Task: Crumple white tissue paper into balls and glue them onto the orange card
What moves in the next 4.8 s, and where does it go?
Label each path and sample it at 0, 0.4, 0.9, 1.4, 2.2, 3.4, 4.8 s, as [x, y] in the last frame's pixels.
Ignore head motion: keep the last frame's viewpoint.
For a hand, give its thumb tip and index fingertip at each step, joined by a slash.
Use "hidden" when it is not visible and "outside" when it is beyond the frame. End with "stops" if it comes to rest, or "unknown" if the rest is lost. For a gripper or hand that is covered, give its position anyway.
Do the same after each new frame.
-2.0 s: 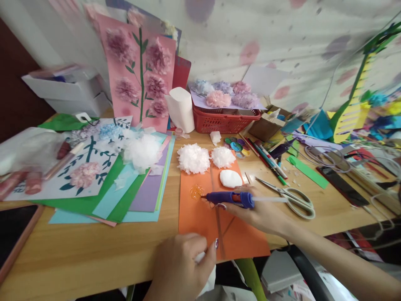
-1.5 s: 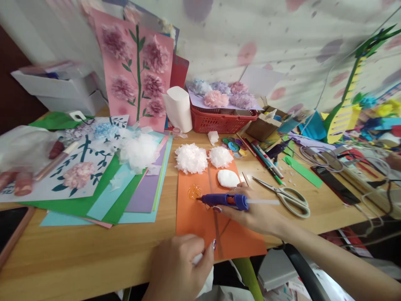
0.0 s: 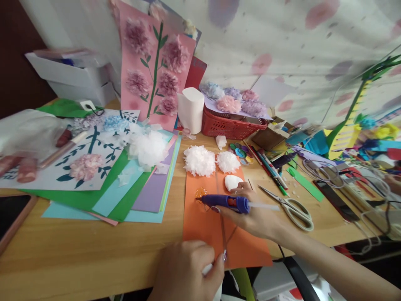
blue hot glue gun: [229, 203] [229, 201] [228, 199] [228, 194] [229, 190] [234, 185] [363, 223]
flat white tissue paper stack: [214, 283] [213, 282] [213, 280] [212, 274] [209, 271] [209, 270] [204, 277]
left hand: [212, 252]/[203, 276] [213, 252]/[205, 278] [213, 252]/[206, 276] [212, 251]/[205, 275] [210, 250]/[203, 272] [209, 251]/[204, 272] [224, 252]/[193, 259]
right hand: [213, 207]/[223, 217] [214, 203]/[219, 213] [213, 201]/[223, 212] [213, 197]/[211, 200] [215, 193]/[231, 202] [221, 190]/[218, 191] [345, 207]/[332, 217]

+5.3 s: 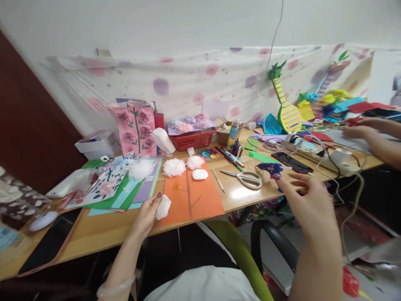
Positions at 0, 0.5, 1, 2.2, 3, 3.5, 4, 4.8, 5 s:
flat white tissue paper stack: [163, 207] [174, 178] [174, 181] stops
slim pink craft knife: [218, 181] [218, 181] [218, 181] [218, 181] [218, 181] [218, 181] [218, 181] [224, 180] [220, 170]
left hand: [166, 190]/[166, 200] [175, 169]/[175, 172] [172, 173]/[172, 174] [169, 174]/[167, 173] [171, 186]/[180, 181] [161, 176]/[169, 168] [196, 179]/[195, 162] [180, 197]/[177, 187] [191, 192]/[182, 180]
right hand: [259, 173]/[264, 174] [173, 173]/[176, 173] [174, 176]/[176, 174] [175, 175]/[177, 172] [181, 182]/[177, 185] [196, 180]/[190, 178] [203, 187]/[201, 171] [231, 178]/[229, 183] [212, 165]/[213, 168]

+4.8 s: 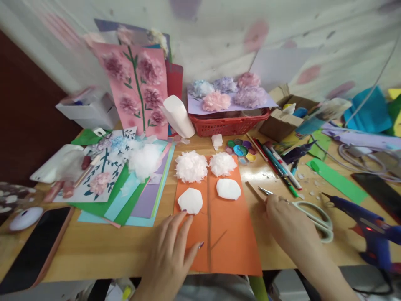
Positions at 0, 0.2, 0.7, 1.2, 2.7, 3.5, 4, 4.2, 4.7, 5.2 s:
slim pink craft knife: [256, 194] [261, 192] [171, 176] [176, 175] [176, 182] [174, 185] [176, 187] [174, 191] [193, 152] [215, 188]
left hand: [195, 239]/[192, 219] [214, 235]/[200, 204] [225, 228]/[203, 200] [224, 220]/[206, 197] [224, 221]/[208, 198] [223, 220]/[208, 199] [222, 221]/[206, 198] [221, 220]/[204, 197] [219, 222]/[203, 197] [208, 202]/[211, 203]
right hand: [276, 210]/[270, 215] [257, 195]/[257, 202] [155, 192]/[156, 187] [159, 194]/[162, 189] [163, 196]/[163, 193] [165, 195]/[162, 195] [172, 193]/[167, 195] [172, 196]/[168, 199] [173, 167]/[179, 164] [200, 188]/[201, 189]

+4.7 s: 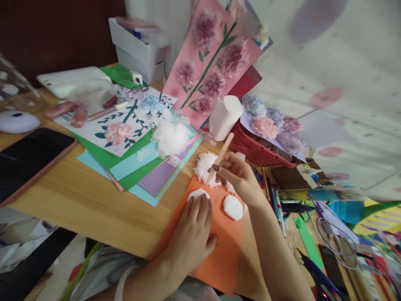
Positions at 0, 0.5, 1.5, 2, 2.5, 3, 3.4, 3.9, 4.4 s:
slim pink craft knife: [220, 157] [234, 202] [263, 237] [239, 231] [286, 265] outside [292, 271] [256, 235] [335, 272]
left hand: [216, 233]/[210, 203] [225, 214]/[226, 216] [212, 202]/[198, 223] [203, 253]/[202, 224] [198, 193]/[172, 216] [203, 183]/[195, 205] [230, 201]/[221, 226] [222, 199]/[221, 213] [174, 179]/[169, 172]
right hand: [215, 166]/[218, 165] [237, 202]/[233, 202] [242, 237]/[246, 236] [244, 227]/[229, 237] [288, 238]/[253, 225] outside/[279, 294] [220, 230]/[211, 228] [238, 225]/[233, 229] [296, 238]/[296, 248]

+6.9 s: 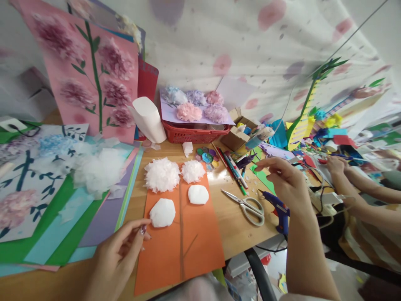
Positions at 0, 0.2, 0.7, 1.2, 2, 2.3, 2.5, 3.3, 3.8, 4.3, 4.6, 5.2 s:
slim pink craft knife: hidden hidden [257, 186] [259, 187] [262, 187] [266, 207] [298, 218] [209, 191] [191, 180] stops
left hand: [147, 230]/[148, 225] [154, 231]/[156, 227] [215, 210]/[211, 191] [231, 189]/[235, 197] [249, 175]/[249, 182] [251, 186]/[249, 195] [218, 158]/[213, 158] [165, 223]/[167, 205] [176, 237]/[173, 209] [175, 238]/[174, 204] stops
right hand: [270, 176]/[262, 173] [271, 175]/[271, 186] [261, 179]/[244, 196] unknown

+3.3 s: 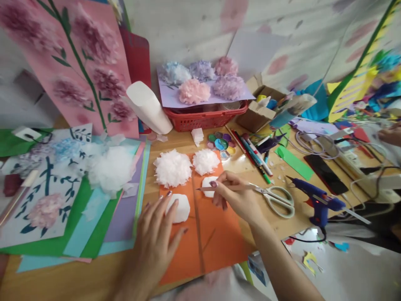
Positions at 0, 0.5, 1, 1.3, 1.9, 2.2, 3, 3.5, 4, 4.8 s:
slim pink craft knife: [226, 188] [204, 174] [204, 173] [202, 176] [204, 174] [201, 176] [199, 178] [220, 205] [221, 222] [236, 219]
left hand: [179, 222]/[179, 203] [192, 233]/[187, 205] [192, 233]/[187, 200] [192, 234]/[187, 199] [192, 234]/[188, 201] [192, 233]/[188, 200] [187, 232]/[188, 202] [178, 225]/[186, 200] [183, 234]/[189, 205] [184, 233]/[188, 206]
right hand: [214, 179]/[218, 189] [199, 161]/[201, 184] [197, 164]/[199, 180] [196, 168]/[198, 184] [198, 166]/[201, 180] [198, 170]/[198, 182] [197, 171]/[198, 184] [221, 193]/[217, 209] [215, 217]/[218, 225] [229, 211]/[235, 220]

